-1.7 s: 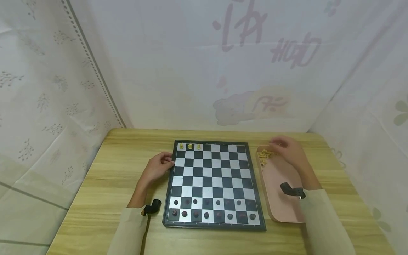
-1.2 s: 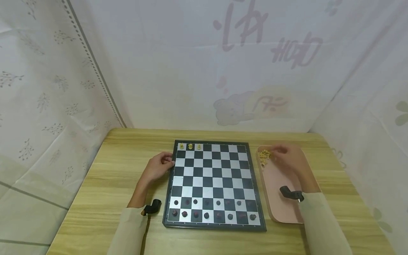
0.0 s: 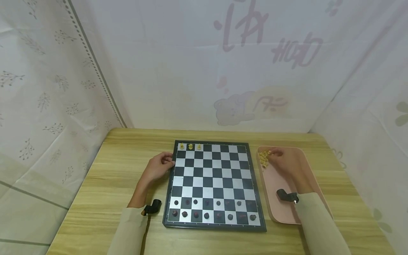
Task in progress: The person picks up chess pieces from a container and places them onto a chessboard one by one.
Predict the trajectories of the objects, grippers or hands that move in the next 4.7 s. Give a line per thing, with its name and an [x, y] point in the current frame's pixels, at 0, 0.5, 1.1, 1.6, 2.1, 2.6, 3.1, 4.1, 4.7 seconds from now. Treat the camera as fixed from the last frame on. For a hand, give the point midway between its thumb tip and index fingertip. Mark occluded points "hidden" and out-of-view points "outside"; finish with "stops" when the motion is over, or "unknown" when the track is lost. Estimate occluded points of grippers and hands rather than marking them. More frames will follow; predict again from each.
tall cream chess piece: [269, 153] [269, 153] [269, 148] [260, 143] [244, 138] [228, 138] [214, 143] [209, 146] [209, 146]
right hand: [279, 155] [277, 155] [275, 151] [267, 146] [251, 141] [235, 140] [221, 145] [218, 148] [240, 146]

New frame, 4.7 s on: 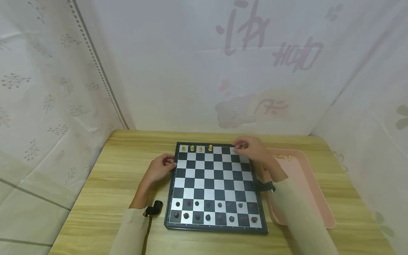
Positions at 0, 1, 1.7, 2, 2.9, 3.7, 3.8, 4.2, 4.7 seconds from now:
right hand: [241, 147] [282, 168] [278, 171] [279, 169] [279, 156] [273, 162] [274, 162] [280, 160] [285, 158]

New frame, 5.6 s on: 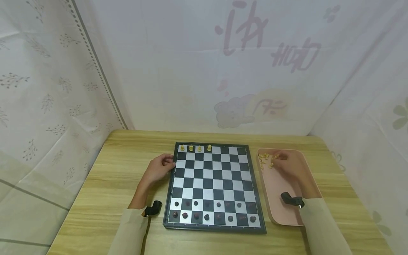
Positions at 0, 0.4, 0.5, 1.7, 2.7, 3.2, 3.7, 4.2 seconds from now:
tall cream chess piece: [275, 157] [275, 153] [273, 152] [240, 144] [217, 147] stops
right hand: [282, 160] [281, 156] [280, 154] [247, 146] [225, 150] [225, 151] [237, 150] [259, 147]

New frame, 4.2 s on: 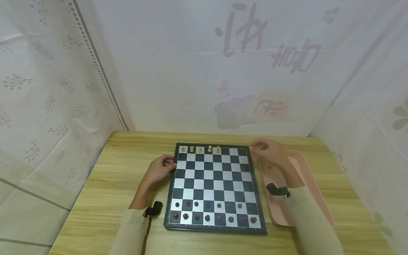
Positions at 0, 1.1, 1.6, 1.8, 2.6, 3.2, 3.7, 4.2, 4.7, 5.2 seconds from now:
cream chess bishop: [271, 167] [271, 167] [271, 167] [271, 167] [272, 166] [273, 164] [274, 162] [270, 159] [262, 154] [250, 149]
right hand: [259, 148] [283, 165] [280, 167] [280, 167] [280, 167] [280, 165] [282, 163] [278, 160] [269, 155] [257, 152]

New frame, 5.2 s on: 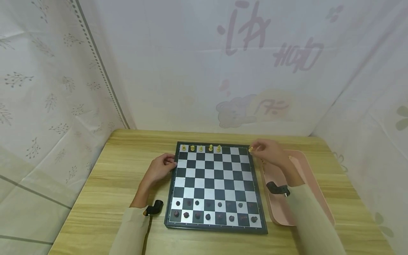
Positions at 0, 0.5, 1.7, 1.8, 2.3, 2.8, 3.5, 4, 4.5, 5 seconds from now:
cream chess bishop: [251, 149] [241, 147] [228, 149] stops
right hand: [258, 151] [248, 148] [235, 151] [235, 151] [239, 148] [260, 150] [270, 162] [272, 161] [272, 163] [273, 165]

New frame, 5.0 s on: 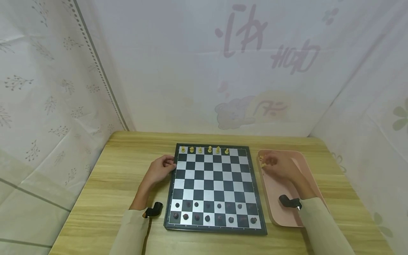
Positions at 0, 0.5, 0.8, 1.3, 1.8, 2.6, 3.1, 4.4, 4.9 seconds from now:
cream chess knight: [264, 165] [266, 161] [267, 159] [268, 156] [266, 154] [258, 149] [248, 148] [235, 149] [235, 151]
right hand: [272, 165] [274, 161] [275, 160] [276, 158] [275, 156] [265, 151] [255, 149] [241, 152] [248, 148]

